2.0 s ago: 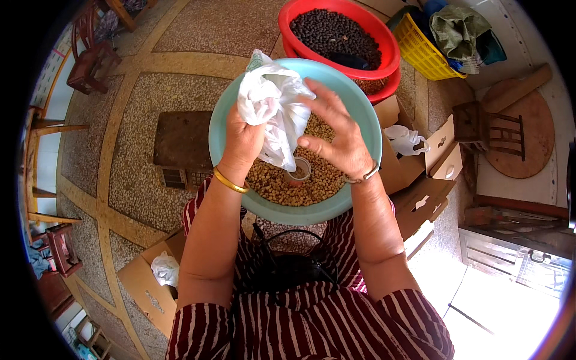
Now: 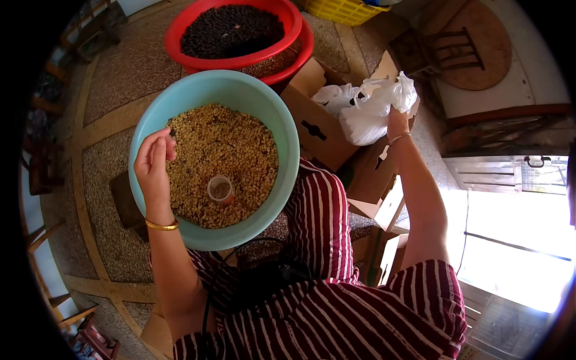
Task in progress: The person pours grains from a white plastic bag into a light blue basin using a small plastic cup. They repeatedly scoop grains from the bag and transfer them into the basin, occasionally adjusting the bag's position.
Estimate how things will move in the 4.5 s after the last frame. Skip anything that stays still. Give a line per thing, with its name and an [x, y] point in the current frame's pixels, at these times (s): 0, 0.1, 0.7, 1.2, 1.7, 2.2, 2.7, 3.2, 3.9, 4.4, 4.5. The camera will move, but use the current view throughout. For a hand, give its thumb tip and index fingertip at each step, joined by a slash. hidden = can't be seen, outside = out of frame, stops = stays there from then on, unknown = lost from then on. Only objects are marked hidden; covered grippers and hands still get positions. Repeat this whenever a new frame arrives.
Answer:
crumpled white plastic bag: [373, 112] [373, 110] [349, 105] [340, 105] stops
open cardboard box: [378, 184] [378, 184] [378, 184] [378, 184] [378, 184] [378, 184] [399, 193] [392, 210] [379, 211] [381, 207] [381, 207]
left hand: [161, 137]/[169, 130] [162, 137]/[169, 130] [175, 142]/[180, 136] [187, 144]/[192, 139] [184, 141]/[188, 136] [151, 166]/[157, 157] [135, 204]/[139, 195] [138, 201]/[142, 192] [145, 206]/[149, 199] [124, 301]/[123, 292] [135, 318]/[133, 311]
right hand: [389, 101]/[389, 97] [384, 102]/[384, 99] [359, 112]/[363, 110] [344, 121]/[350, 125] [342, 147]/[345, 140] [348, 201]/[358, 197] [373, 202]/[376, 193] [367, 251]/[371, 237] [348, 243]/[348, 231] [367, 213]/[364, 210] [375, 196]/[372, 193]

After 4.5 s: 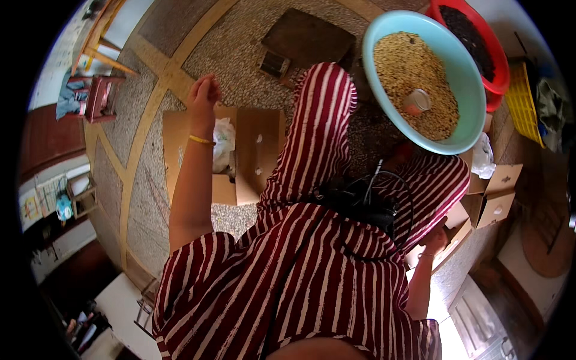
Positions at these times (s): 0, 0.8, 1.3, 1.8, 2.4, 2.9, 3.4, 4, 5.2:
white plastic bag with green print: [223, 144] [214, 138] [210, 153] [209, 83] [460, 126] [436, 108] [463, 125] [457, 111] [467, 108]
left hand: [208, 82]/[215, 77] [238, 133]/[234, 133] [194, 150]/[194, 155] [180, 104]/[180, 89] [383, 115]/[375, 88] [304, 33]/[325, 21] [328, 12]/[358, 9] [372, 66]/[371, 54] [366, 30]/[373, 32]
right hand: [438, 231]/[437, 227] [457, 209]/[458, 203] [448, 206]/[443, 199] [466, 213]/[470, 208] [452, 142]/[419, 112] [460, 138]/[461, 124] [442, 152]/[477, 131] [499, 126]/[497, 109] [511, 145]/[506, 131]

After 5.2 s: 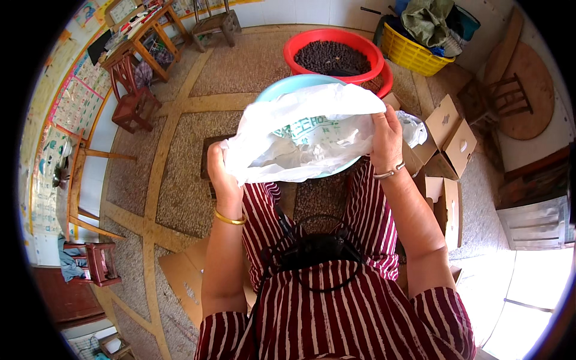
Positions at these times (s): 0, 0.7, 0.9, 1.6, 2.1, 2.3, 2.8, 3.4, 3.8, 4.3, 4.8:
white plastic bag with green print: [304, 133] [300, 144] [309, 146] [315, 149] [317, 149] [309, 144] [321, 139] [302, 121] [278, 120] [260, 98] [263, 100]
small plastic cup: [312, 149] [312, 149] [312, 149] [312, 149] [312, 149] [312, 149] [312, 149] [312, 149] [312, 149] [312, 149] [303, 162]
left hand: [218, 148]/[228, 142] [215, 153]/[225, 140] [234, 161]/[218, 129] [261, 132]/[268, 128] [269, 137]/[282, 132] [253, 120]/[263, 119] [277, 131]/[285, 127] [241, 128]/[247, 129] [228, 116]/[239, 113] [204, 103]/[218, 89] [219, 99]/[228, 91]
right hand: [376, 107]/[367, 102] [378, 111]/[369, 115] [377, 109]/[368, 113] [367, 118]/[373, 101] [325, 156]/[324, 149] [330, 164]/[334, 154] [314, 154]/[315, 132] [332, 109]/[333, 109] [307, 109]/[311, 95] [315, 130]/[327, 140] [308, 163]/[301, 156]

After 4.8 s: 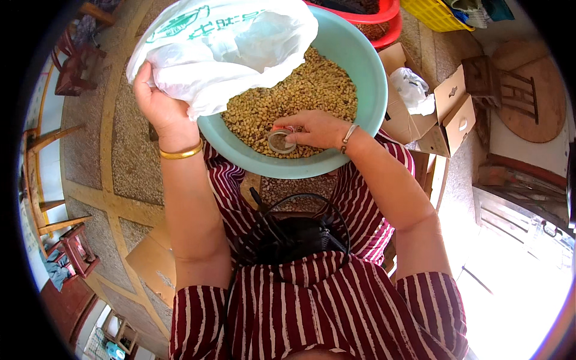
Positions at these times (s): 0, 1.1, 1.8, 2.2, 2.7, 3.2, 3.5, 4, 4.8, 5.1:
white plastic bag with green print: [223, 49] [235, 50] [256, 57] [250, 53] [241, 48] [242, 48] [242, 49] [248, 52] [248, 53] [246, 48]
small plastic cup: [284, 139] [306, 91] [303, 52] [278, 46] [293, 106] [298, 96] [301, 99] [302, 61] [295, 57] [298, 102]
left hand: [145, 64]/[163, 41] [149, 50]/[178, 37] [181, 48]/[218, 40] [176, 52]/[211, 40] [160, 56]/[191, 44] [155, 52]/[188, 44] [156, 53]/[190, 42] [165, 49]/[199, 41] [164, 50]/[198, 42] [164, 47]/[193, 45]
right hand: [289, 138]/[279, 124] [305, 92]/[310, 77] [303, 58]/[313, 42] [288, 65]/[292, 34] [305, 92]/[296, 79] [295, 100]/[302, 84] [306, 86]/[308, 88] [314, 58]/[316, 50] [309, 65]/[312, 40] [299, 106]/[299, 86]

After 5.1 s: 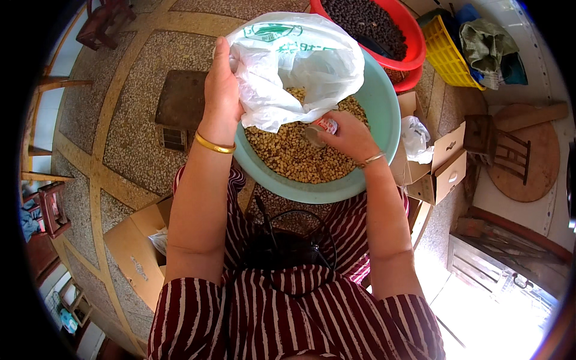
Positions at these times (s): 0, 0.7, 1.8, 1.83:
white plastic bag with green print: [293, 68] [293, 68] [309, 78] [308, 77]
small plastic cup: [320, 130] [306, 136] [329, 77] [330, 77]
left hand: [219, 37]/[242, 45] [219, 36]/[241, 46] [248, 50]/[271, 54] [249, 49]/[271, 53]
right hand: [320, 135]/[322, 115] [314, 128]/[312, 126] [330, 99]/[346, 73] [330, 100]/[348, 73]

